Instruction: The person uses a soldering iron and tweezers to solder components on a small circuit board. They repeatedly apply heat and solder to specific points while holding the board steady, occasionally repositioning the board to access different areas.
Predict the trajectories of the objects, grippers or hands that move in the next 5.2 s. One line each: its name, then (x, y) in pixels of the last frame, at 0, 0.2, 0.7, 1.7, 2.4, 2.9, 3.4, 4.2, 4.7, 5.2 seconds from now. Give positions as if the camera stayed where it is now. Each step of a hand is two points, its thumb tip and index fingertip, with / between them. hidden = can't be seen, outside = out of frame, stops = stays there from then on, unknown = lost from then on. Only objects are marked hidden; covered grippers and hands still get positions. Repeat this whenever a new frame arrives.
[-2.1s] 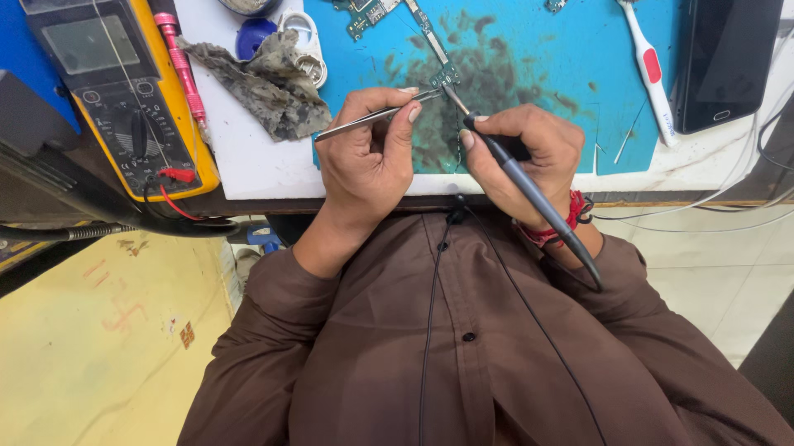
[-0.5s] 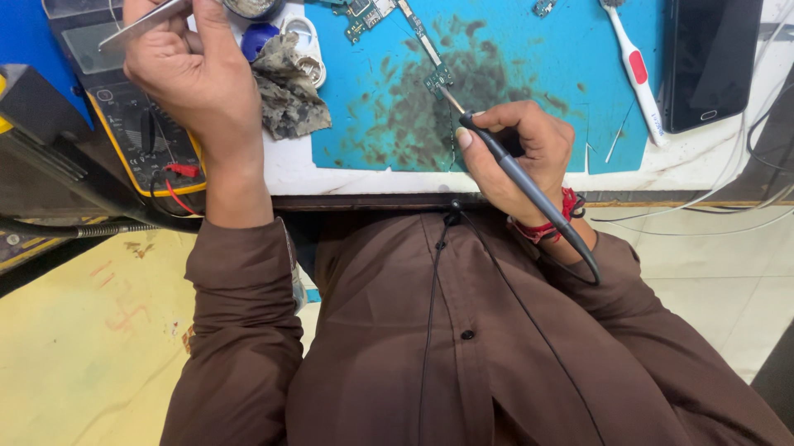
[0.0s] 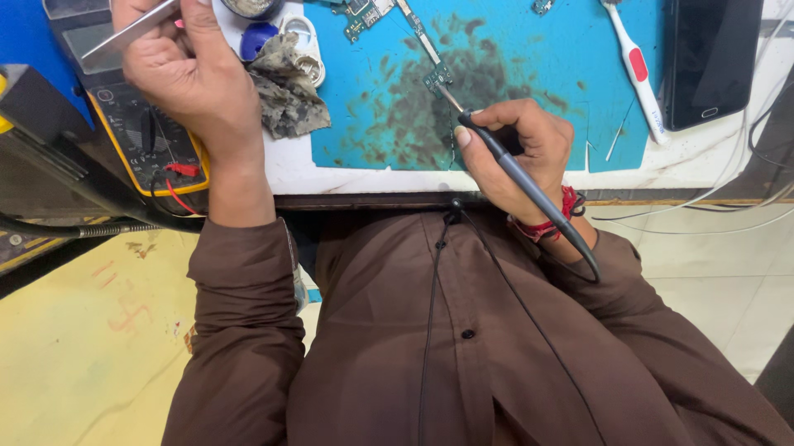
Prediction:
metal tweezers: (134, 30) (145, 54) (363, 105) (368, 106) (368, 106) (367, 107) (367, 106) (367, 108) (369, 109) (361, 105)
left hand: outside (208, 7)/(198, 2) (399, 94)/(390, 88) (403, 92)/(395, 86) (402, 92)/(394, 89) (403, 93)/(395, 87) (402, 93)/(394, 87) (401, 95)/(395, 88) (401, 99)/(396, 95) (397, 93)/(390, 90)
right hand: (466, 129)/(482, 120) (467, 127)/(485, 117) (468, 124)/(486, 117) (461, 126)/(474, 119) (460, 128)/(473, 119) (459, 131)/(472, 122) (463, 126)/(474, 120) (688, 54)/(702, 56) (697, 29)/(717, 28) (468, 120)/(486, 112)

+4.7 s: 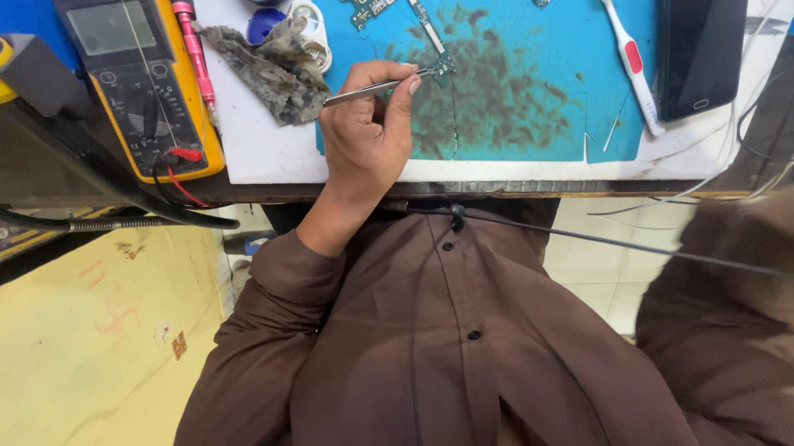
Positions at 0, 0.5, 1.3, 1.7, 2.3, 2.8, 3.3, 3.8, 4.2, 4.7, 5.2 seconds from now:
right hand: (702, 12)/(721, 10) (477, 101)/(495, 93) (467, 108)/(481, 103) stops

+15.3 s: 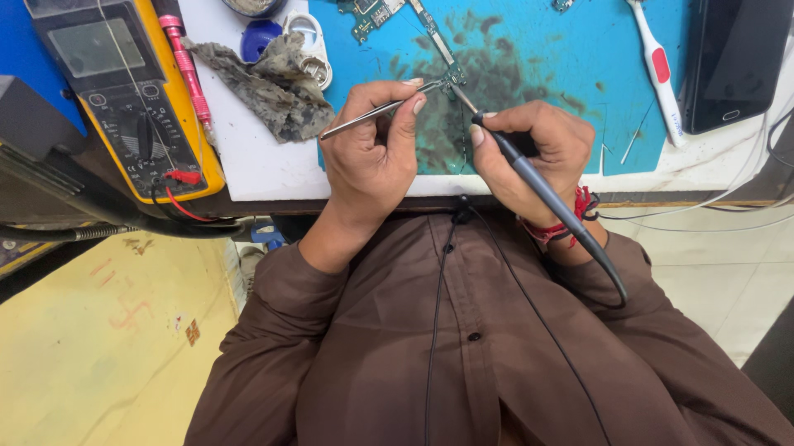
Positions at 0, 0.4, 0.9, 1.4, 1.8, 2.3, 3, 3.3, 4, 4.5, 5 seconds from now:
metal tweezers: (381, 110) (381, 110) (381, 110) (382, 110) (380, 110) (379, 109) (380, 107) (366, 107) (357, 122) (376, 110) (371, 89)
soldering iron: (532, 177) (534, 178) (534, 177) (538, 179) (538, 177) (531, 177) (541, 174) (517, 161) (505, 140) (527, 149) (557, 143)
green phone circuit board: (426, 19) (426, 19) (426, 19) (426, 19) (426, 19) (426, 19) (426, 19) (426, 19) (420, 101) (427, 93) (421, 86)
left hand: (419, 97)/(408, 89) (416, 96)/(408, 88) (419, 97)/(408, 89) (419, 97)/(408, 89) (416, 96)/(408, 88) (415, 95)/(406, 87) (416, 92)/(407, 86) (405, 96)/(392, 87) (399, 107)/(383, 94) (415, 105)/(399, 91) (413, 77)/(404, 67)
right hand: (478, 129)/(494, 122) (476, 132)/(491, 126) (476, 131)/(490, 124) (482, 129)/(497, 125) (480, 129)/(495, 124) (474, 130)/(489, 123) (489, 125)/(502, 112) (460, 116)/(493, 67) (488, 87)/(481, 52) (492, 99)/(515, 69) (528, 97)/(557, 37)

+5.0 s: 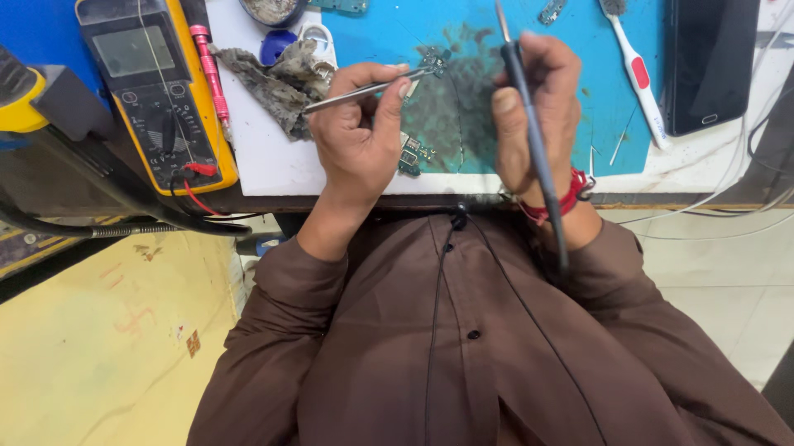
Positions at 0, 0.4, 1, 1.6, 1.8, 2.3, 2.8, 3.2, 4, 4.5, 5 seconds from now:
soldering iron: (535, 136) (521, 156) stops
green phone circuit board: (412, 89) (429, 58) stops
right hand: (507, 95)/(530, 42) (476, 118)/(492, 109) (479, 124)/(493, 115) (475, 120)/(489, 112) stops

